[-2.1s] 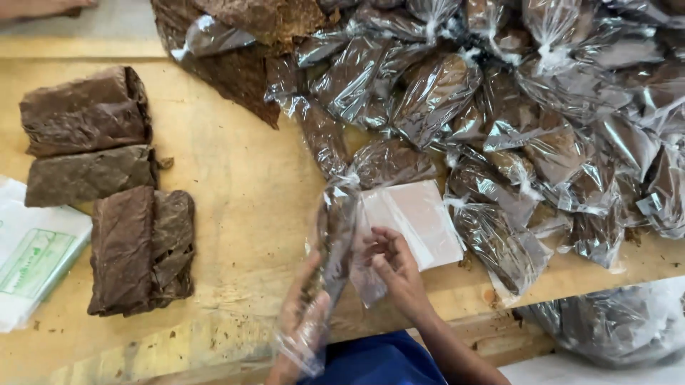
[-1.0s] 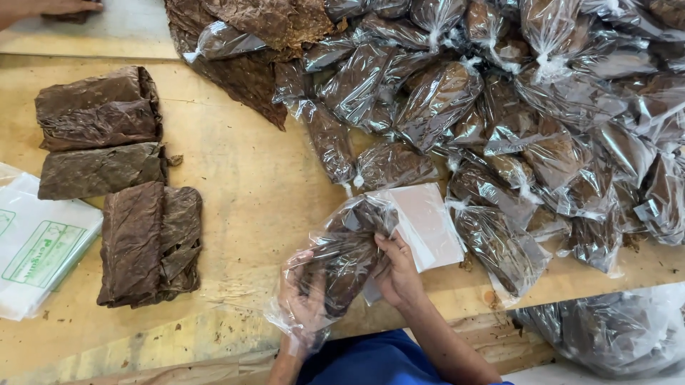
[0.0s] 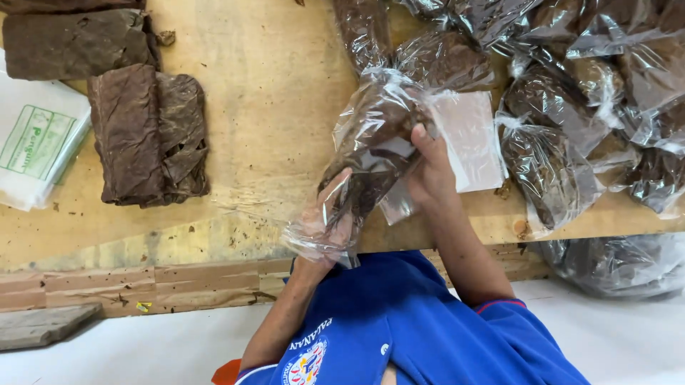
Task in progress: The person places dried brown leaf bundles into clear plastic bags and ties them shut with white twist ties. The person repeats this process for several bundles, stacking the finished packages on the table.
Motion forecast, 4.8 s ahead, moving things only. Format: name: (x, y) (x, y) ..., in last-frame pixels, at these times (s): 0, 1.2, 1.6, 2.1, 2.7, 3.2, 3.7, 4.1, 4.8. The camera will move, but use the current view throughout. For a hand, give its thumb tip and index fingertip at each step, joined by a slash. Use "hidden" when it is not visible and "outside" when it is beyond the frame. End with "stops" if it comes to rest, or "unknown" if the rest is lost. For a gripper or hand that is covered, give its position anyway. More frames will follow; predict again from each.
leaf bundle in clear plastic bag: (375, 150) (357, 166) (373, 102) (342, 114) (330, 183) (292, 121) (289, 118) (309, 149) (316, 213)
left hand: (349, 195)/(341, 167) (340, 192)/(316, 149) (232, 224)/(189, 202) (295, 92)/(319, 67) (327, 135)/(344, 66) (341, 147)/(312, 85) (334, 151)/(315, 100) (361, 116)/(319, 9) (448, 89)/(430, 103)
right hand: (418, 118)/(402, 104) (358, 162)/(351, 149) (414, 109)/(417, 95) (338, 210)/(335, 182) (361, 136)/(349, 129) (363, 93)/(350, 80) (389, 87)/(364, 83) (374, 99)/(358, 95) (318, 179)/(311, 163)

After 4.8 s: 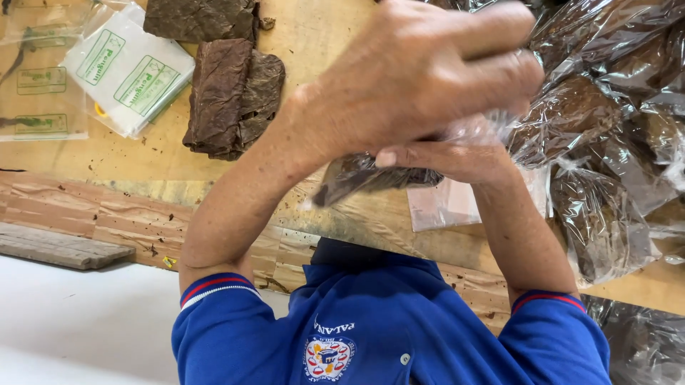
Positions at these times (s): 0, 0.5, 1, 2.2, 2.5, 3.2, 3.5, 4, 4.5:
leaf bundle in clear plastic bag: (380, 171) (412, 192) (420, 187) (342, 276) (437, 122) (411, 108) (400, 102) (400, 112) (389, 113)
left hand: (531, 74)/(512, 82) (410, 161)/(489, 153) (375, 119)/(370, 129) (438, 165)/(462, 156) (424, 119)/(430, 108) (431, 114)/(428, 97) (410, 95)/(414, 89) (412, 107)/(417, 95) (364, 77)/(362, 76)
right hand: (385, 148)/(381, 135) (403, 150)/(388, 135) (394, 185)/(437, 176) (474, 221)/(445, 223) (436, 145)/(424, 145) (435, 92)/(428, 76) (418, 96)/(419, 84) (427, 103)/(419, 105) (380, 144)/(415, 55)

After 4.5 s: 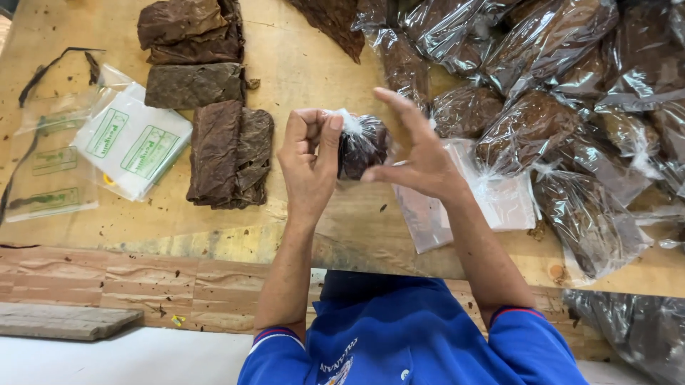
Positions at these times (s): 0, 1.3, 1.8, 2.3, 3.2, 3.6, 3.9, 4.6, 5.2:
leaf bundle in clear plastic bag: (361, 147) (452, 112) hidden hidden hidden hidden hidden hidden hidden
clear plastic bag: hidden (438, 194) (438, 194) (438, 194) (435, 190) (432, 192) (426, 189) (446, 165) (451, 162)
left hand: (334, 120)/(332, 119) (309, 196)/(282, 160) (323, 222)/(319, 194) (259, 215)/(251, 198) (380, 222)/(381, 203) (430, 193)/(432, 179) (434, 181)/(425, 174) (346, 125)/(344, 122) (374, 151)/(359, 110)
right hand: (358, 174)/(375, 95) (476, 87)/(476, 80) (572, 95)/(581, 90) unknown

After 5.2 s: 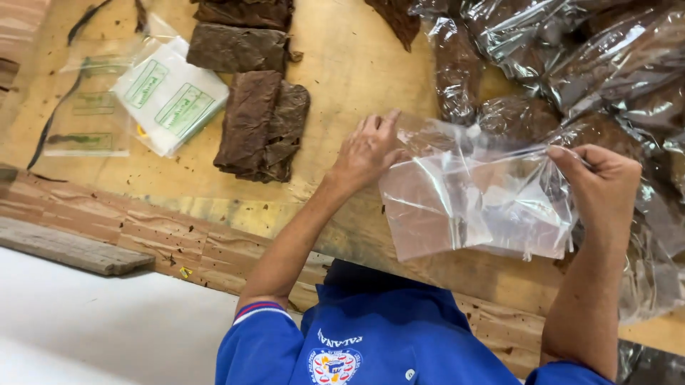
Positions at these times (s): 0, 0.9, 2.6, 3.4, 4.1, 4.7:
clear plastic bag: (487, 187) (476, 147) outside (559, 68) (503, 117) (477, 146)
clear plastic bag: (423, 144) (420, 122) (402, 118) (377, 123) stops
left hand: (408, 159)/(402, 115) (414, 103)/(398, 109) (414, 115)/(383, 61) (537, 100)/(526, 47) (448, 85)/(424, 94) (461, 103)/(445, 107)
right hand: (549, 148)/(563, 176) (556, 132)/(579, 125) outside outside/(639, 10) (666, 174)/(529, 45) (512, 123)/(514, 110)

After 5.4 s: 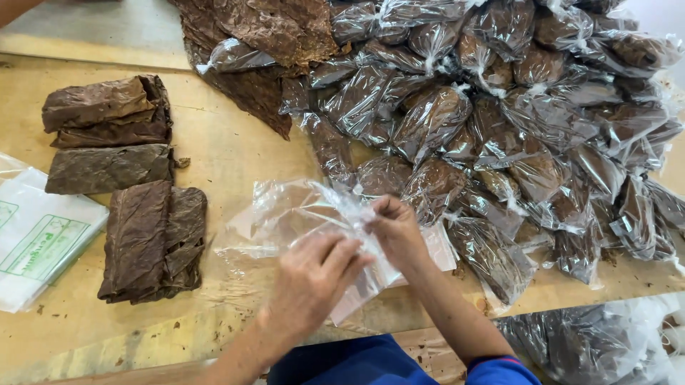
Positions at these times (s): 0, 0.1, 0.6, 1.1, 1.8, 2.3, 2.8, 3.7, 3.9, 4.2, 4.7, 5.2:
clear plastic bag: (300, 219) (298, 230) (288, 232) (322, 268) (327, 260) (322, 256) (326, 262) (384, 255) (378, 253) (378, 279) (323, 190) (286, 214)
left hand: (366, 257)/(357, 239) (362, 278)/(343, 260) (332, 286)/(327, 282) (290, 277)/(292, 281) (327, 296)/(339, 309) (358, 289)/(360, 271) (379, 296)/(397, 293) (413, 331)/(416, 329) (385, 303)/(374, 277) (336, 245)/(328, 230) (318, 146)/(296, 143) (147, 223)/(96, 242)
right hand: (363, 222)/(369, 218) (350, 243)/(358, 245) (344, 284)/(344, 282) (367, 286)/(367, 265) (349, 265)/(350, 266) (355, 298)/(354, 278) (370, 260)/(359, 239) (418, 224)/(400, 190) (418, 229)/(384, 200) (401, 247)/(359, 229) (370, 310)/(355, 298) (392, 271)/(392, 264)

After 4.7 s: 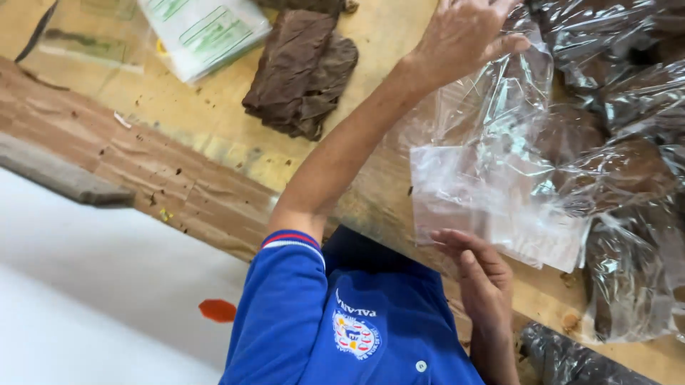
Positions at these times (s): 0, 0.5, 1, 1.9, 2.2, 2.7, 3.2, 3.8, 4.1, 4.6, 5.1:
folded brown leaf bundle: (287, 66) (284, 62) (263, 52) (433, 160) (365, 182) (435, 258) (418, 229) (408, 216) (418, 219) (429, 210) (427, 197)
clear plastic bag: (503, 102) (437, 110) (437, 110) (437, 110) (437, 110) (442, 133) (446, 132) (449, 125) (457, 138) (452, 138) (447, 124)
left hand: (529, 41)/(496, 26) (295, 51)/(249, 48) (270, 38)/outside (411, 189)/(412, 129) (342, 212)/(356, 169) (412, 271)/(428, 244) (406, 245)/(417, 219) (405, 229)/(412, 206) (417, 235)/(423, 213) (430, 226)/(432, 210) (425, 213)/(428, 193)
right hand: (467, 254)/(457, 234) (514, 232)/(519, 225) (495, 213)/(505, 204) (437, 167)/(448, 130) (459, 167)/(484, 122) (482, 158)/(488, 155) (491, 188)/(490, 183) (486, 186)/(490, 172) (491, 197)/(493, 192) (485, 202)/(496, 165) (453, 197)/(462, 191)

